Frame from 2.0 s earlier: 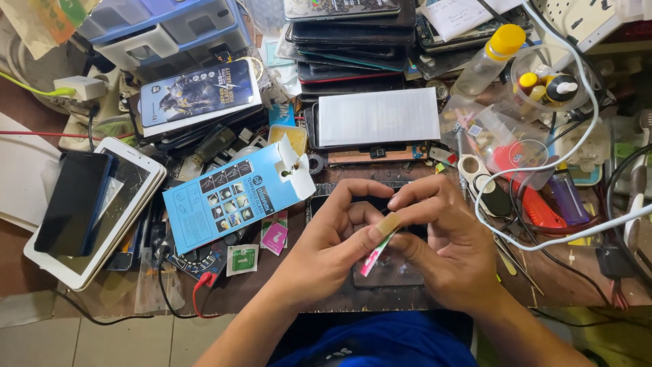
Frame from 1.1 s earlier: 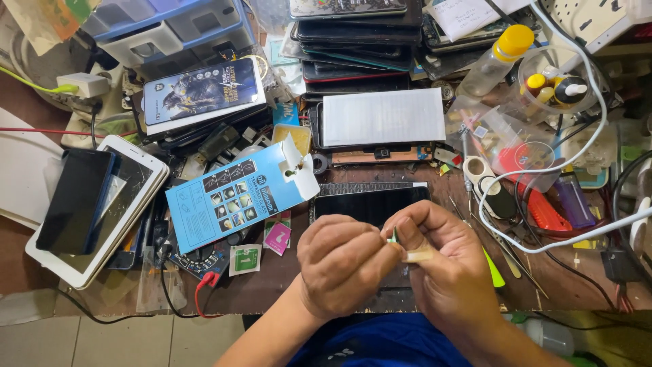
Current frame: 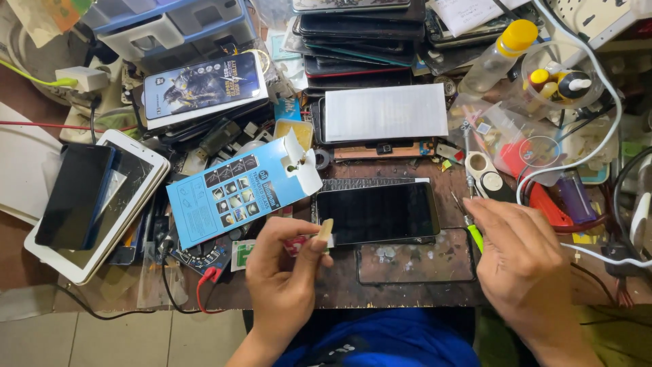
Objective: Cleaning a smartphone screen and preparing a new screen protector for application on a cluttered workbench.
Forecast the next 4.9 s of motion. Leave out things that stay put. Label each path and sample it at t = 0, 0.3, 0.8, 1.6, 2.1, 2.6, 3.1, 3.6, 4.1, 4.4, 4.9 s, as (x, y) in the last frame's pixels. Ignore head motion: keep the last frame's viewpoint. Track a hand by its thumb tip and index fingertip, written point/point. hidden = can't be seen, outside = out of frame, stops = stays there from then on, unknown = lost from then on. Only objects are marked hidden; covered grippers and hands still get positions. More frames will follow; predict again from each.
pink and green wipe sachet: (304, 244) (330, 249) (338, 253) (291, 233) stops
torn green sachet piece: (462, 227) (480, 227) stops
small white cleaning wipe: hidden hidden (379, 243) (392, 233) (377, 251) (365, 252) (364, 258) (358, 254) (374, 261) (379, 265) (373, 253)
left hand: (320, 236)/(319, 234) (337, 238)/(344, 241) (337, 244)/(340, 249) (320, 257)/(304, 228) (363, 252)/(365, 258) (354, 243)/(357, 251) (359, 248)/(362, 250) (368, 252)/(364, 252) (366, 252)/(372, 244) (362, 251)/(372, 253) (375, 253)/(364, 250)
right hand: (492, 220)/(467, 202) (394, 260)/(392, 231) (382, 246)/(385, 218) (393, 232)/(395, 232) (378, 256)/(382, 243) (380, 253)/(372, 251) (373, 256)/(374, 262) (373, 260)/(371, 258) (385, 257)/(386, 265) (391, 254)/(394, 255) (386, 254)/(393, 253)

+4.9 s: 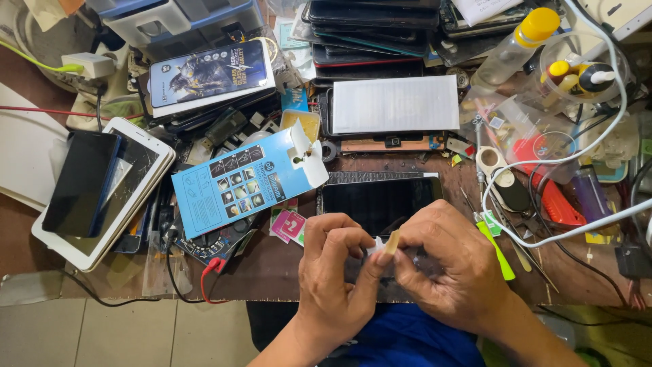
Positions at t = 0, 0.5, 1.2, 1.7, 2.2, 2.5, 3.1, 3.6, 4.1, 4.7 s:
small white cleaning wipe: (378, 247) (389, 259) (408, 225) (425, 200) (394, 219) (424, 213) (416, 215) (365, 195) (333, 204) (325, 204)
left hand: (380, 248)/(369, 243) (372, 248)/(374, 253) (369, 244)/(362, 219) (355, 246)/(328, 190) (352, 240)/(325, 180) (349, 241)/(323, 181) (350, 242)/(323, 183) (349, 242)/(321, 181) (348, 241)/(315, 180) (342, 241)/(307, 179)
right hand: (391, 248)/(399, 247) (401, 241)/(403, 238) (414, 220)/(416, 220) (457, 202)/(428, 197) (408, 259)/(392, 219) (437, 248)/(420, 215) (425, 261)/(410, 217) (371, 256)/(364, 196) (335, 274)/(338, 201) (322, 281)/(325, 209)

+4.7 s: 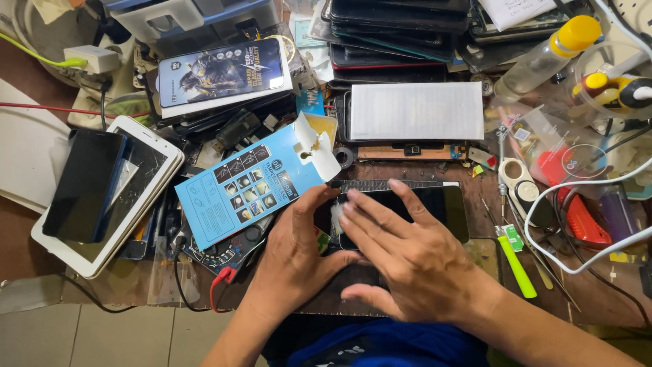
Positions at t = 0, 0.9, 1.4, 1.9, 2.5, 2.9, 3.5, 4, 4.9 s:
small white cleaning wipe: (342, 215) (338, 205) (341, 237) (369, 240) (351, 238) (356, 232) (344, 232) (448, 227) (415, 214)
right hand: (339, 297)/(343, 220) (333, 286)/(340, 205) (347, 305)/(342, 225) (374, 303)/(368, 240) (358, 307)/(353, 240) (363, 304)/(357, 234) (354, 304)/(347, 234) (441, 295)/(445, 227) (396, 301)/(413, 215)

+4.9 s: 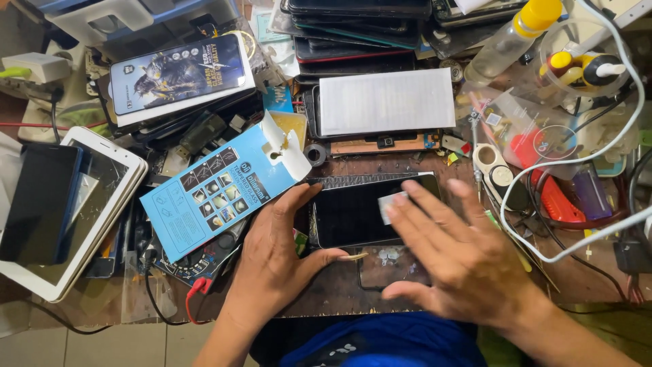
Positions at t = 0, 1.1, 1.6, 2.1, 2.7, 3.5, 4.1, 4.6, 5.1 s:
small white cleaning wipe: (391, 208) (379, 191) (320, 198) (367, 193) (407, 186) (322, 202) (317, 235) (323, 200) (326, 208)
right hand: (376, 298)/(389, 209) (363, 276)/(377, 191) (308, 294)/(319, 201) (347, 284)/(368, 193) (383, 269)/(403, 187) (313, 295)/(323, 204) (325, 313)/(321, 231) (320, 293)/(324, 206) (323, 302)/(327, 214)

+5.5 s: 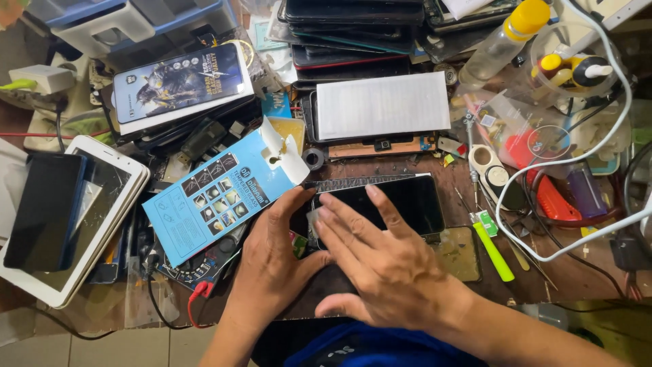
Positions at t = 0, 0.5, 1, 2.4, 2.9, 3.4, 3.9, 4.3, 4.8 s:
small white cleaning wipe: (318, 221) (424, 207) (333, 212) (335, 237) (421, 222) (344, 229) (411, 218) (374, 219) (412, 202)
left hand: (332, 252)/(299, 192) (343, 258)/(301, 186) (341, 257)/(302, 190) (339, 253)/(302, 191) (344, 257)/(301, 190) stops
right hand: (309, 315)/(320, 221) (401, 287)/(421, 209) (320, 302)/(335, 213) (332, 322)/(339, 239) (440, 244)/(419, 220) (340, 296)/(344, 231) (402, 285)/(408, 218) (357, 294)/(371, 218) (395, 267)/(406, 203)

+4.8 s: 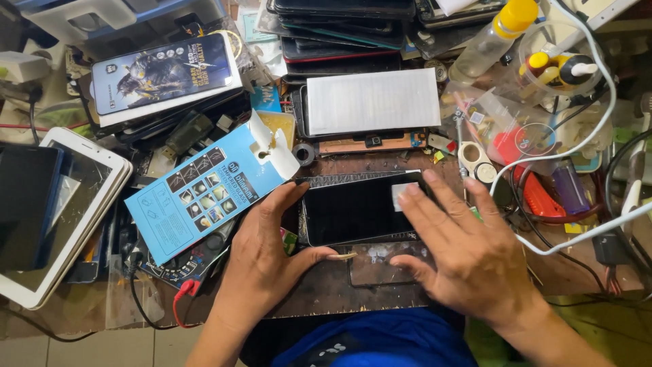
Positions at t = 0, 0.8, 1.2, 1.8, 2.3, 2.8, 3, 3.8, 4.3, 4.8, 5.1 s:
pink and green wipe sachet: (288, 240) (288, 240) (288, 240) (288, 240) (288, 240) (276, 241) (279, 237) (318, 290) (332, 328) (347, 313) (355, 310)
small white cleaning wipe: (403, 197) (398, 183) (420, 214) (394, 195) (384, 79) stops
left hand: (334, 255)/(292, 185) (333, 254)/(291, 186) (334, 254)/(293, 185) (336, 255)/(294, 186) (318, 270)/(269, 225) (273, 268)/(263, 244) (262, 266)/(279, 237) (296, 307)/(310, 294) (344, 346)/(334, 307) (354, 308)/(351, 318) (359, 320)/(358, 323)
right hand: (385, 262)/(398, 199) (380, 245)/(395, 183) (442, 229)/(417, 211) (419, 193)/(403, 182) (408, 85)/(382, 74) (371, 141)/(366, 116) (373, 174)/(365, 149) (347, 301)/(340, 279) (352, 321)/(351, 324) (361, 311)/(357, 315) (360, 283)/(354, 295)

